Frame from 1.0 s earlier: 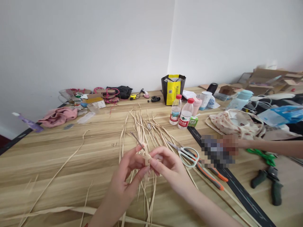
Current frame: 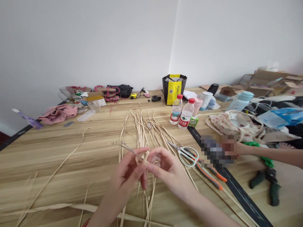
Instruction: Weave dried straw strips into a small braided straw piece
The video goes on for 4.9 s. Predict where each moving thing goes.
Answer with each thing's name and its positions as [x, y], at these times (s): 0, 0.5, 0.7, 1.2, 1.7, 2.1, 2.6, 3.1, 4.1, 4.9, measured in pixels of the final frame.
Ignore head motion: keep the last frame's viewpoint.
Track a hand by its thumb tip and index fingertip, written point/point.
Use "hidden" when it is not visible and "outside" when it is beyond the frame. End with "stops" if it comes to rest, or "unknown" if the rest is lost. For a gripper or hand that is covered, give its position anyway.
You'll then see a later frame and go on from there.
straw-wrapped wire piece with loose straw tail: [145, 161] [153, 153] [155, 151] [148, 158] [152, 154] [149, 157] [147, 161] [153, 162] [148, 163] [147, 161]
left hand: [145, 162]/[148, 151] [147, 161]/[147, 142] [150, 163]/[152, 147] [146, 160]/[144, 165] [145, 162]/[143, 171] [148, 162]/[146, 169] [148, 162]/[146, 168] [151, 169]/[152, 173] [148, 162]/[146, 170] [148, 168]/[142, 166]
right hand: [147, 166]/[149, 159] [155, 156]/[154, 154] [158, 154]/[156, 153] [152, 161]/[150, 159] [155, 155]/[152, 155] [152, 158]/[150, 159] [149, 164]/[149, 164] [154, 160]/[151, 162] [150, 165]/[151, 167] [152, 163]/[148, 161]

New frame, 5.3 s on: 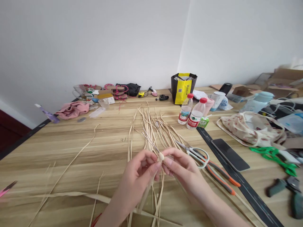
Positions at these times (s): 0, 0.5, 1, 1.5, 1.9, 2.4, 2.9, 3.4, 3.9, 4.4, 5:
straw-wrapped wire piece with loose straw tail: [161, 157] [164, 158] [163, 154] [163, 152] [159, 161] [157, 164] [157, 162] [159, 171] [161, 168] [162, 155] [156, 163]
left hand: [163, 163]/[160, 165] [166, 165]/[163, 167] [164, 161]/[163, 164] [156, 168]/[156, 156] [148, 161]/[154, 158] [151, 163]/[155, 162] [150, 162]/[153, 165] [151, 167]/[154, 175] [153, 163]/[160, 162] [152, 155]/[159, 156] [149, 154]/[153, 157]
right hand: [165, 159]/[160, 159] [165, 159]/[163, 158] [166, 155]/[161, 153] [167, 155]/[162, 151] [163, 164]/[156, 164] [161, 169]/[157, 167] [161, 165]/[158, 164] [163, 177]/[160, 177] [162, 174]/[163, 172] [167, 160]/[162, 156] [163, 170]/[156, 160]

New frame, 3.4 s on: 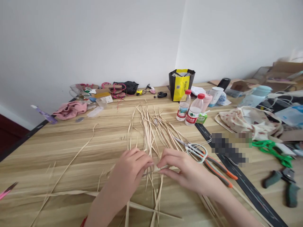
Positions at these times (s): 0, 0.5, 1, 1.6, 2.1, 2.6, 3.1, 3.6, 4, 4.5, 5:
straw-wrapped wire piece with loose straw tail: [157, 167] [158, 164] [159, 151] [154, 159] [150, 167] [166, 144] [166, 129] [166, 137] [159, 159] [160, 175] [152, 155]
left hand: [149, 164]/[152, 171] [150, 160]/[157, 159] [149, 152]/[156, 153] [147, 151]/[151, 154] [146, 154]/[148, 158] [148, 150]/[149, 151] [134, 153]/[140, 146] [137, 155]/[137, 148] [145, 152]/[146, 144] [139, 156]/[145, 159] [137, 147]/[139, 147]
right hand: [160, 173]/[158, 174] [159, 170]/[160, 168] [164, 157]/[159, 153] [160, 166]/[153, 157] [155, 173]/[147, 165] [167, 151]/[158, 134] [176, 145]/[165, 128] [168, 145]/[160, 133] [164, 163]/[152, 161] [166, 176]/[152, 180] [163, 148]/[151, 152]

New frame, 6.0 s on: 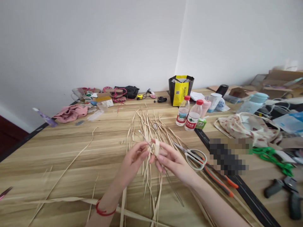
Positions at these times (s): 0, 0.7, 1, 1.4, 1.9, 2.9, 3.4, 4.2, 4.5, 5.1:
straw-wrapped wire piece with loose straw tail: [157, 149] [164, 138] [168, 136] [167, 135] [165, 136] [161, 139] [155, 138] [161, 141] [158, 142] [161, 143]
left hand: [149, 151]/[151, 148] [155, 149]/[153, 154] [162, 165]/[163, 178] [149, 143]/[148, 141] [138, 144]/[135, 148] [162, 143]/[161, 142] [157, 136]/[156, 140] [165, 141]/[164, 135] [161, 140]/[161, 138] [163, 142]/[161, 139]
right hand: [158, 157]/[151, 144] [164, 143]/[162, 134] [167, 140]/[165, 131] [167, 141]/[166, 129] [166, 141]/[165, 130] [161, 147]/[161, 143] [178, 149]/[179, 152] [164, 144]/[164, 146] [162, 159]/[165, 161] [167, 155]/[165, 153]

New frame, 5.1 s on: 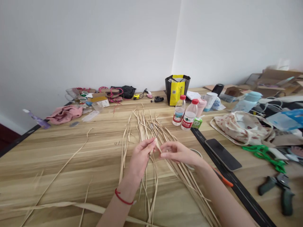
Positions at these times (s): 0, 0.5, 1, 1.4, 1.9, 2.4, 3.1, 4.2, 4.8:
straw-wrapped wire piece with loose straw tail: [156, 144] [156, 145] [157, 145] [163, 141] [160, 143] [157, 143] [160, 141] [157, 152] [157, 151]
left hand: [157, 143]/[156, 140] [157, 146]/[156, 139] [157, 145]/[157, 140] [162, 147]/[164, 141] [162, 145]/[159, 145] [156, 138]/[154, 138] [133, 132]/[136, 133] [159, 142]/[157, 146] [158, 166]/[162, 168]
right hand: [161, 156]/[160, 154] [157, 151]/[159, 153] [158, 153]/[162, 154] [166, 139]/[164, 146] [164, 139]/[164, 141] [157, 147]/[158, 146] [161, 141]/[160, 146] [158, 154]/[160, 159] [157, 149]/[154, 153]

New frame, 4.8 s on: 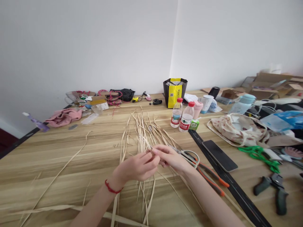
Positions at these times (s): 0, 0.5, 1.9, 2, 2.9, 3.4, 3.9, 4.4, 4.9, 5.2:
straw-wrapped wire piece with loose straw tail: [154, 153] [152, 149] [159, 171] [159, 171] [160, 161] [160, 162] [156, 152] [146, 154] stops
left hand: [154, 167]/[159, 169] [147, 162]/[152, 163] [127, 140]/[128, 144] [122, 137]/[126, 136] [118, 149]/[135, 139] [130, 151]/[142, 145] [125, 140]/[128, 134] [138, 144]/[138, 146] [140, 146]/[140, 153] [142, 148]/[141, 155]
right hand: [154, 151]/[151, 154] [154, 148]/[154, 157] [163, 174]/[163, 173] [164, 172]/[163, 171] [163, 163]/[159, 163] [162, 164]/[158, 165] [159, 154]/[156, 153] [149, 155]/[149, 156] [149, 151]/[150, 158] [147, 155]/[149, 157]

